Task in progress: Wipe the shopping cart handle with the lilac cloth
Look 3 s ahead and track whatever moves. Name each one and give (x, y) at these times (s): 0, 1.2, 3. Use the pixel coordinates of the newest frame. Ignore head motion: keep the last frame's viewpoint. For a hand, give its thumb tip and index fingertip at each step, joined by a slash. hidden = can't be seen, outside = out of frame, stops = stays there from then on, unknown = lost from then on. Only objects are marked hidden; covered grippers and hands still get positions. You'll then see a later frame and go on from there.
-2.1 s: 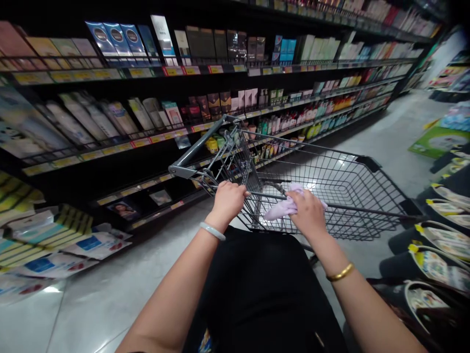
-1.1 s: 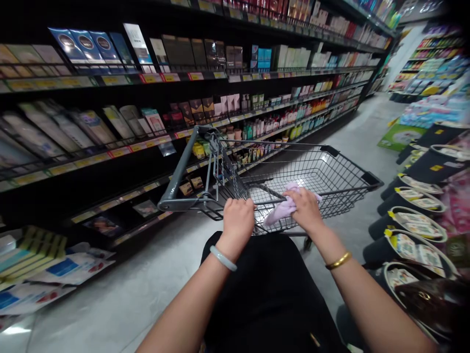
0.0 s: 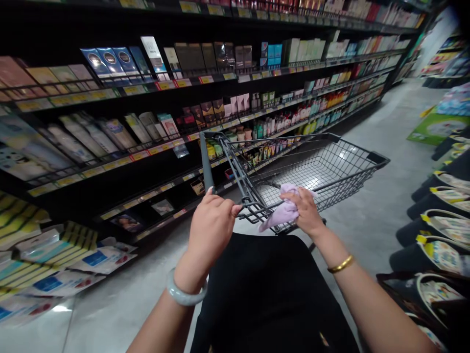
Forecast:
lilac cloth: (283, 208) (338, 201) (333, 220)
left hand: (240, 206)/(235, 214) (275, 198)/(267, 187) (274, 201)/(265, 202)
right hand: (290, 206)/(281, 198) (338, 201)/(330, 194) (337, 211)/(328, 197)

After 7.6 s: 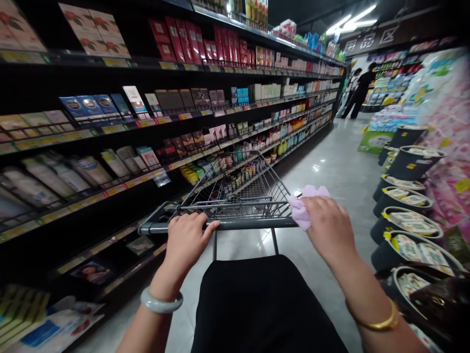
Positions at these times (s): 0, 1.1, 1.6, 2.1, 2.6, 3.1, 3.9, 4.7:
grey wire shopping cart: (231, 194) (245, 203) (251, 204) (258, 205) (262, 206) (266, 207) (274, 207) (276, 204)
lilac cloth: (305, 206) (304, 213) (278, 226) (293, 227) (316, 223) (293, 255) (344, 244) (340, 239)
left hand: (218, 222)/(207, 227) (240, 243)/(243, 230) (233, 254)/(217, 265) (253, 262)/(240, 270) (253, 289)/(254, 271) (274, 299)/(269, 281) (314, 285)/(320, 263) (281, 241)/(277, 249)
right hand: (303, 213)/(295, 204) (302, 216)/(297, 205) (278, 229)/(273, 218) (290, 231)/(288, 220) (314, 229)/(311, 217) (296, 266)/(289, 256) (345, 250)/(341, 240) (332, 246)/(327, 230)

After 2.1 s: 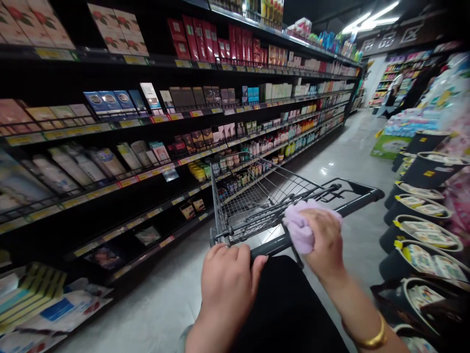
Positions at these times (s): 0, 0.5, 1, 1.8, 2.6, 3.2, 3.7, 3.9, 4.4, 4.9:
grey wire shopping cart: (268, 201) (272, 202) (276, 203) (284, 204) (285, 201) (283, 201) (284, 202) (284, 203) (280, 201) (278, 202)
lilac cloth: (303, 225) (326, 222) (302, 251) (355, 245) (351, 239) (359, 242) (361, 240) (333, 265) (310, 264) (290, 270)
left hand: (261, 255)/(248, 263) (261, 280)/(262, 264) (281, 292)/(277, 274) (322, 282)/(329, 261) (289, 238)/(283, 247) (294, 238)/(285, 246) (270, 239)/(273, 246) (269, 247)/(268, 232) (290, 286)/(292, 272) (262, 289)/(271, 283)
right hand: (299, 228)/(297, 217) (324, 228)/(322, 216) (303, 262)/(298, 251) (356, 251)/(352, 240) (342, 246)/(338, 230) (362, 253)/(354, 237) (352, 256)/(362, 243) (331, 277)/(332, 269) (314, 281)/(305, 267) (295, 291)/(281, 273)

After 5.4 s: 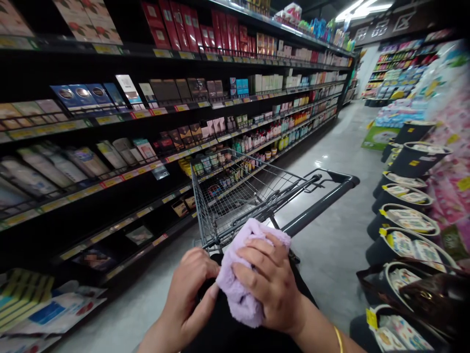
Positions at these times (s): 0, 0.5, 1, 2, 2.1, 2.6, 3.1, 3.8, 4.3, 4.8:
grey wire shopping cart: (251, 198) (250, 200) (251, 201) (240, 203) (236, 204) (224, 200) (229, 203) (234, 202) (251, 199) (269, 192)
lilac cloth: (246, 268) (282, 241) (285, 240) (272, 237) (287, 227) (258, 234) (243, 251) (290, 221) (288, 238) (303, 233)
left hand: (217, 287)/(223, 285) (214, 287)/(224, 280) (214, 286)/(223, 280) (209, 265)/(202, 268) (200, 264)/(193, 270) (219, 245)/(215, 253) (224, 252)/(222, 259) (197, 272)/(206, 268) (257, 264)/(261, 256) (270, 221)/(272, 217)
right hand: (249, 288)/(236, 268) (281, 252)/(274, 234) (284, 252)/(276, 235) (272, 248)/(263, 233) (281, 234)/(275, 221) (255, 236)/(250, 222) (239, 253)/(232, 239) (284, 227)/(281, 214) (286, 240)/(278, 230) (302, 236)/(296, 224)

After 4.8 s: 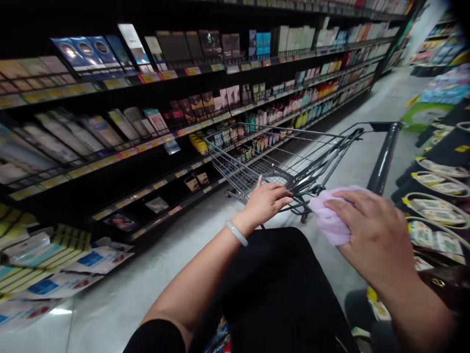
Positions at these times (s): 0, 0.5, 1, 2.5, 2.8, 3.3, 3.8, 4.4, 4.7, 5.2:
grey wire shopping cart: (294, 169) (291, 164) (288, 171) (262, 181) (257, 180) (257, 181) (258, 181) (259, 180) (254, 172) (260, 168)
lilac cloth: (334, 214) (396, 202) (393, 196) (327, 188) (291, 195) (305, 189) (323, 183) (326, 180) (315, 186) (319, 169)
left hand: (293, 199)/(293, 195) (337, 195)/(326, 194) (350, 203)/(343, 206) (266, 198)/(260, 203) (263, 200)/(257, 204) (249, 201)/(240, 208) (250, 200)/(242, 207) (257, 191)/(243, 202) (289, 179)/(274, 188) (294, 171)/(276, 184)
right hand: (333, 217)/(326, 203) (384, 202)/(387, 195) (370, 200)/(366, 192) (314, 189)/(313, 183) (280, 200)/(276, 191) (291, 192)/(291, 185) (310, 191)/(309, 180) (325, 184)/(326, 174) (309, 190)/(311, 182) (316, 173)/(322, 167)

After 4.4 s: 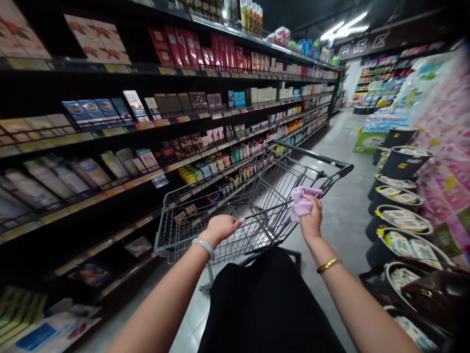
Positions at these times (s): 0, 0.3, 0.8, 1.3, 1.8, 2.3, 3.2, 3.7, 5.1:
grey wire shopping cart: (246, 208) (242, 201) (246, 197) stops
lilac cloth: (302, 202) (296, 208) (296, 193) (282, 207) (269, 221) (268, 212) (249, 231) (242, 245) (234, 238)
left hand: (245, 219)/(234, 230) (272, 204)/(261, 214) (275, 197)/(263, 210) (275, 197)/(263, 209) (275, 197)/(263, 208) (259, 204)/(253, 213) (244, 211)/(235, 220) (244, 212)/(235, 220) (221, 222)/(214, 232)
right hand: (301, 206)/(301, 197) (292, 212)/(292, 205) (294, 196)/(298, 191) unknown

